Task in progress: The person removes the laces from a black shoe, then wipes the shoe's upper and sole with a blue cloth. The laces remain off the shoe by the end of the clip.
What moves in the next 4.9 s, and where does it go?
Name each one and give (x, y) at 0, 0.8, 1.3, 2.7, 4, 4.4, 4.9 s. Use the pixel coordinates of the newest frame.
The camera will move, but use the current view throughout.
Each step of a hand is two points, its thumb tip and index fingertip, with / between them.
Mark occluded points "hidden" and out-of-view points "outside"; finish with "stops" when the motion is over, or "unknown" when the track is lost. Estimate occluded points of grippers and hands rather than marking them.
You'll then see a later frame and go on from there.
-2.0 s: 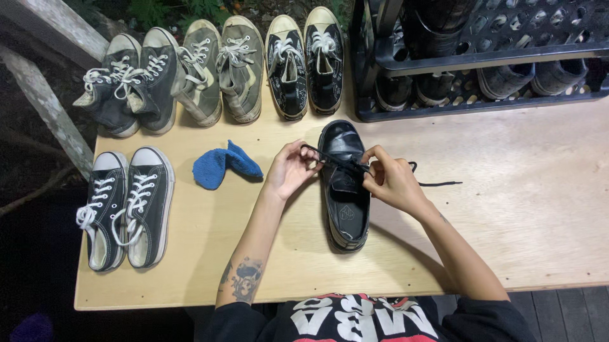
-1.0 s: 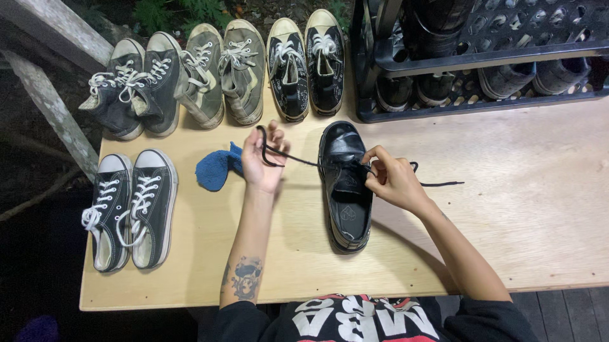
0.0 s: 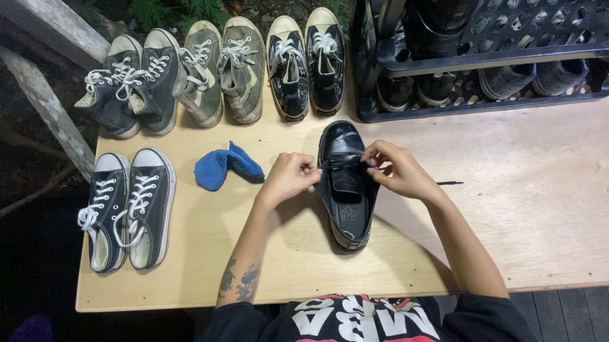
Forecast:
black shoelace: (360, 166) (359, 162) (386, 152) (388, 165) (391, 157) (372, 175) (377, 175)
left hand: (319, 172)/(311, 178) (321, 171)/(316, 177) (321, 169)/(315, 179) (317, 170)/(311, 179) (329, 174)/(321, 177) (349, 174)/(345, 164) (324, 145)/(323, 146)
right hand: (370, 172)/(366, 162) (344, 156)/(347, 145) (429, 114)/(430, 111) (383, 161)/(381, 158) (394, 127)/(393, 128) (360, 186)/(380, 181) (368, 170)/(374, 160)

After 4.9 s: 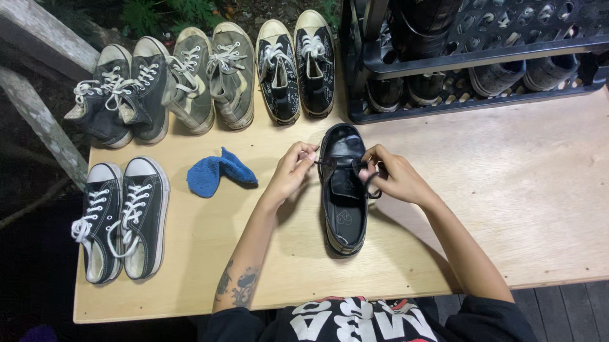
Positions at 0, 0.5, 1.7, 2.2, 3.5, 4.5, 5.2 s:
black shoelace: (371, 179) (388, 167) (368, 177) (385, 180) (418, 164) (429, 163) (429, 163)
blue cloth: (220, 172) (220, 172) (220, 172) (220, 172) (224, 171) (331, 144) (377, 147)
left hand: (317, 150)/(317, 150) (325, 175)/(315, 188) (318, 178)/(309, 186) (318, 180)/(312, 186) (247, 177)/(218, 153) (330, 147)/(331, 130) (339, 174)/(328, 140)
right hand: (362, 174)/(368, 163) (401, 144)/(390, 150) (350, 173)/(367, 172) (374, 167)/(375, 173) (406, 154)/(413, 143) (355, 168)/(356, 143) (371, 155)/(376, 117)

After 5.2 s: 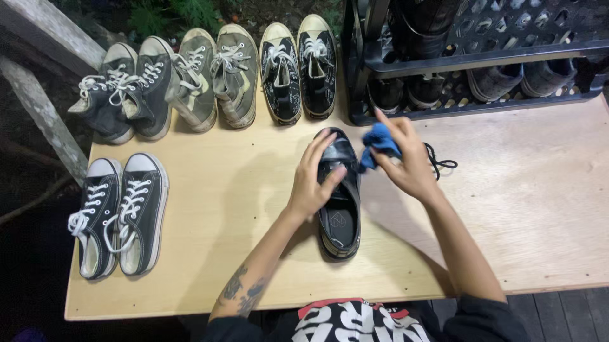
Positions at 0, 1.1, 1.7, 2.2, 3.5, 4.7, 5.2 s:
black leather shoe: (338, 194) (334, 176) (321, 163) stops
blue cloth: (379, 143) (372, 132) (365, 151) (324, 134) (344, 144) (335, 151) (362, 169)
left hand: (341, 171)/(330, 138) (309, 222)/(301, 152) (259, 138)/(275, 138) stops
right hand: (373, 153)/(378, 115) (368, 140)/(379, 130) (370, 157)/(362, 141) (325, 135)/(320, 127) (354, 149)/(330, 131) (341, 161)/(322, 146) (366, 183)/(357, 163)

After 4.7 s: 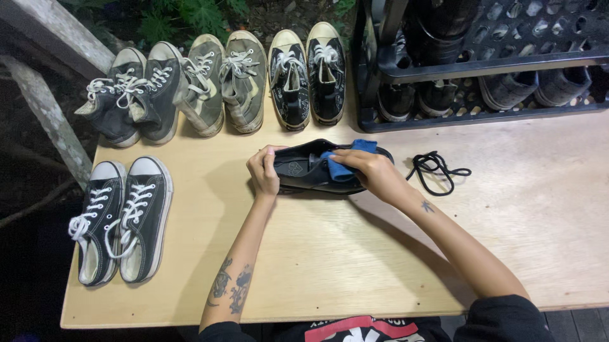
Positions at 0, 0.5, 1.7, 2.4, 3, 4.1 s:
black leather shoe: (330, 168) (332, 171) (337, 165) (338, 159) stops
blue cloth: (346, 160) (373, 179) (339, 158) (331, 158) (325, 163) (381, 150)
left hand: (270, 148)/(284, 148) (272, 148)/(284, 147) (311, 153)/(296, 143) (300, 131)/(289, 137) (295, 130)/(289, 139) (290, 136)/(287, 147)
right hand: (351, 170)/(333, 155) (376, 193)/(367, 172) (318, 182)/(329, 167) (325, 184)/(314, 169) (322, 194)/(308, 180) (375, 163)/(376, 151)

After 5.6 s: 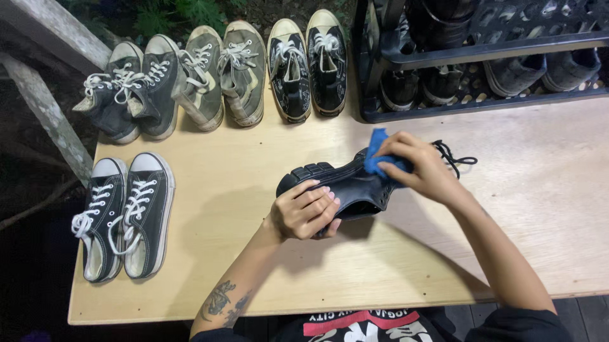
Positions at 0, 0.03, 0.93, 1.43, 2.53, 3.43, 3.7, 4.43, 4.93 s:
black leather shoe: (344, 186) (343, 185) (342, 173) (340, 175) (349, 194) stops
blue cloth: (382, 157) (384, 154) (398, 145) (387, 141) (365, 139) (328, 175) (349, 175) (349, 196) (331, 137)
left hand: (337, 214)/(335, 199) (337, 213)/(335, 199) (306, 189)/(308, 180) (303, 191)/(304, 181) (355, 216)/(340, 203) (333, 170)/(333, 170) (354, 182)/(346, 182) (363, 202)/(356, 207) (334, 129)/(327, 133)
right hand: (379, 167)/(378, 156) (383, 165)/(382, 153) (398, 141)/(401, 137) (389, 136)/(394, 135) (363, 142)/(371, 129) (356, 144)/(346, 133) (358, 141)/(346, 134) (358, 141)/(346, 133) (362, 136)/(352, 126)

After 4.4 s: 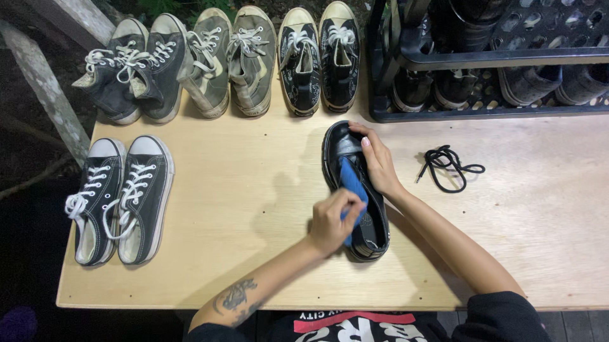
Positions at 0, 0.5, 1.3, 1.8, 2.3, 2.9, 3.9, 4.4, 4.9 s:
blue cloth: (352, 195) (337, 133) (344, 151) (345, 129) (340, 127) (334, 196) (378, 133) (374, 171) (377, 169)
left hand: (367, 202)/(359, 206) (341, 124)/(333, 128) (356, 151)/(347, 154) (357, 122)/(347, 120) (351, 114)/(343, 115) (339, 184)/(337, 189) (362, 132)/(359, 121) (339, 173)/(334, 138) (336, 186)/(323, 146)
right hand: (365, 138)/(353, 130) (370, 134)/(360, 122) (372, 135)/(361, 120) (371, 137)/(362, 119) (368, 138)/(363, 120) (369, 137)/(363, 120) (373, 130)/(383, 94) (375, 181)/(367, 150) (378, 171)/(357, 148)

